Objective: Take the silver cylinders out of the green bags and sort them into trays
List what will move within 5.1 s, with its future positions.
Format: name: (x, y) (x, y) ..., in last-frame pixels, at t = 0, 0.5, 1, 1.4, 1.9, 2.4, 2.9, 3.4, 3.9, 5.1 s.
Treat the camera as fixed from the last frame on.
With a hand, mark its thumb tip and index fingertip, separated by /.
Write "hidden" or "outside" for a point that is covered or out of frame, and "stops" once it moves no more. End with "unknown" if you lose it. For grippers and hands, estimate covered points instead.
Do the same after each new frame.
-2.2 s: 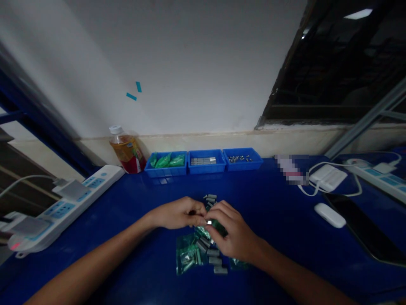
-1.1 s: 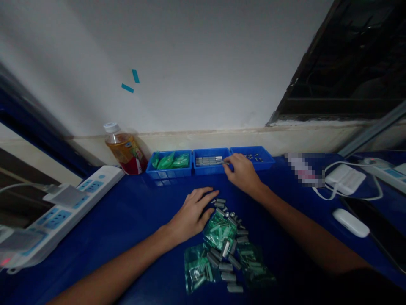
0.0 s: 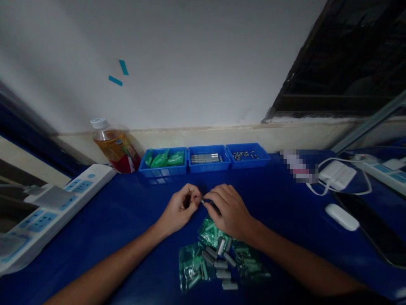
green bag of cylinders: (210, 230) (210, 230) (210, 230) (210, 230) (210, 230) (210, 230) (210, 230) (210, 230) (210, 230) (218, 218)
silver cylinder: (203, 201) (205, 201) (233, 171) hidden hidden hidden hidden hidden hidden hidden
silver cylinder: hidden hidden (216, 204) (217, 202) (219, 198) (217, 196) (214, 157) (215, 156) hidden hidden
silver cylinder: hidden hidden hidden hidden hidden hidden hidden (211, 195) (211, 193) (200, 155)
left hand: (201, 198)/(198, 200) (204, 201)/(203, 201) (211, 208)/(217, 201) (215, 206)/(217, 203) (214, 200)/(217, 199) (213, 199)/(214, 200) (213, 203)/(222, 198) (211, 198)/(212, 198) (210, 194)/(210, 179) (218, 210)/(216, 199)
right hand: (206, 208)/(205, 205) (209, 203)/(208, 202) (232, 174)/(232, 168) (219, 202)/(218, 201) (220, 200)/(218, 198) (218, 203)/(217, 197) (214, 157)/(214, 158) (207, 177)/(204, 172) (214, 191)/(211, 196) (201, 152)/(205, 152)

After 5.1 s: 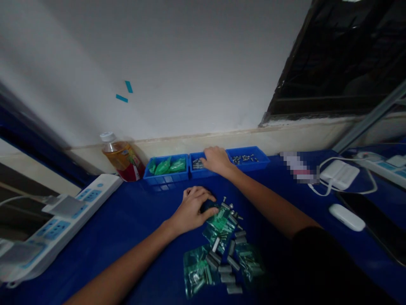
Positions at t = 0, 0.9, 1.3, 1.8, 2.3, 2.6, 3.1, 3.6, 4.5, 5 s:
green bag of cylinders: (220, 221) (223, 208) (220, 200) (152, 155) (156, 161) (165, 164) (162, 165) (156, 167) stops
silver cylinder: (216, 245) (216, 245) (216, 245) (216, 245) (216, 245) (216, 245) (216, 245) (219, 264) (219, 207) (217, 213)
left hand: (219, 214)/(218, 203) (218, 218)/(229, 222) (217, 199)/(219, 207) (151, 155)/(149, 150) (156, 161)/(154, 157) (165, 161)/(155, 164) (159, 161)/(155, 164) (219, 249)/(222, 229) (215, 217)/(219, 205) (218, 207)/(216, 217)
right hand: (201, 158)/(205, 157) (228, 203)/(230, 213) (233, 214)/(227, 214) (228, 220)/(222, 215) (225, 222)/(220, 218) (226, 220)/(220, 216) (226, 218)/(221, 216) (226, 214)/(221, 206) (227, 209)/(223, 211) (222, 219)/(219, 215)

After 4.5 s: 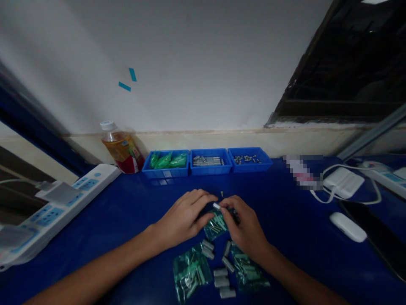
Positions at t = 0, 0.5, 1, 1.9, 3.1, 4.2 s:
green bag of cylinders: (216, 225) (216, 225) (216, 225) (216, 224) (218, 216) (140, 149)
left hand: (212, 216)/(217, 204) (215, 206)/(213, 216) (214, 206)/(217, 208) (215, 224)/(221, 213) (216, 218)/(217, 222) (139, 154)/(138, 151)
right hand: (225, 208)/(220, 210) (219, 218)/(216, 214) (220, 209)/(220, 203) (210, 156)/(210, 155) (235, 232)/(223, 233) (220, 245)/(210, 234)

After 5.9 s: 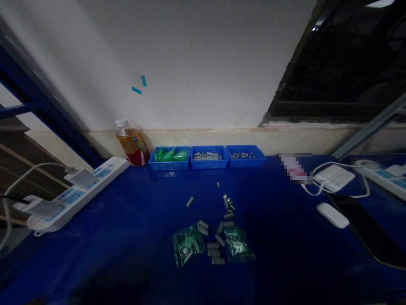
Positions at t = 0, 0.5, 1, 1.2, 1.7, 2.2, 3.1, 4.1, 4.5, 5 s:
silver cylinder: (190, 202) (190, 202) (193, 202) (198, 202) (210, 208) (226, 160) hidden (211, 156) (215, 156) hidden
silver cylinder: (203, 230) (203, 230) (203, 230) (203, 230) (203, 230) (203, 230) (203, 230) (203, 230) (201, 220) (194, 201)
silver cylinder: (204, 225) (204, 225) (204, 225) (204, 225) (204, 225) (204, 222) (205, 215) stops

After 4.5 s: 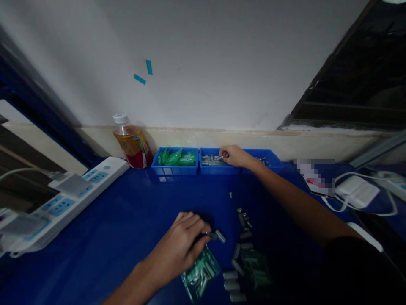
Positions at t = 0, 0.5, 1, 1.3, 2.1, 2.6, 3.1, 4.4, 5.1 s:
green bag of cylinders: (201, 274) (201, 274) (201, 274) (201, 274) (201, 274) (201, 274) (201, 274) (200, 259) (200, 234)
silver cylinder: (211, 235) (203, 213) (206, 218) (209, 219) hidden hidden hidden hidden hidden
silver cylinder: (220, 236) (220, 236) hidden hidden (216, 237) (213, 229) (208, 227) (226, 161) hidden
left hand: (209, 237)/(211, 238) (201, 216)/(200, 217) (210, 233)/(213, 223) (208, 225)/(209, 229) (209, 239)/(214, 238) (206, 227)/(207, 231) (202, 218)/(201, 231) (207, 247)/(211, 237) (195, 235)/(200, 223)
right hand: (226, 159)/(220, 158) (209, 203)/(206, 195) (215, 224)/(211, 234) (214, 230)/(211, 222) (229, 154)/(226, 155) (226, 154)/(223, 154) (212, 230)/(204, 226) (229, 159)/(228, 160) (227, 198)/(225, 193)

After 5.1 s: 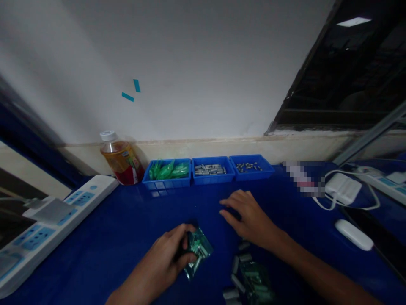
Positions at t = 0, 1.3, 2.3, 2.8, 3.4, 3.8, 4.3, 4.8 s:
green bag of cylinders: (197, 252) (219, 271) (222, 260) (152, 173) (166, 175) (162, 195) stops
silver cylinder: (230, 294) (230, 294) (230, 294) (230, 294) (230, 294) (223, 262) (223, 247) (224, 249)
left hand: (191, 253)/(196, 239) (208, 242)/(209, 234) (194, 229)/(192, 223) (144, 165)/(139, 164) (162, 179)/(159, 175) (206, 238)/(209, 225) (223, 258)/(228, 236) (224, 258)/(221, 251)
right hand: (222, 209)/(220, 204) (239, 266)/(213, 258) (236, 249)/(228, 245) (235, 248)/(226, 240) (234, 301)/(224, 278) (222, 269)/(224, 265) (226, 257)/(226, 257) (226, 247)/(225, 248)

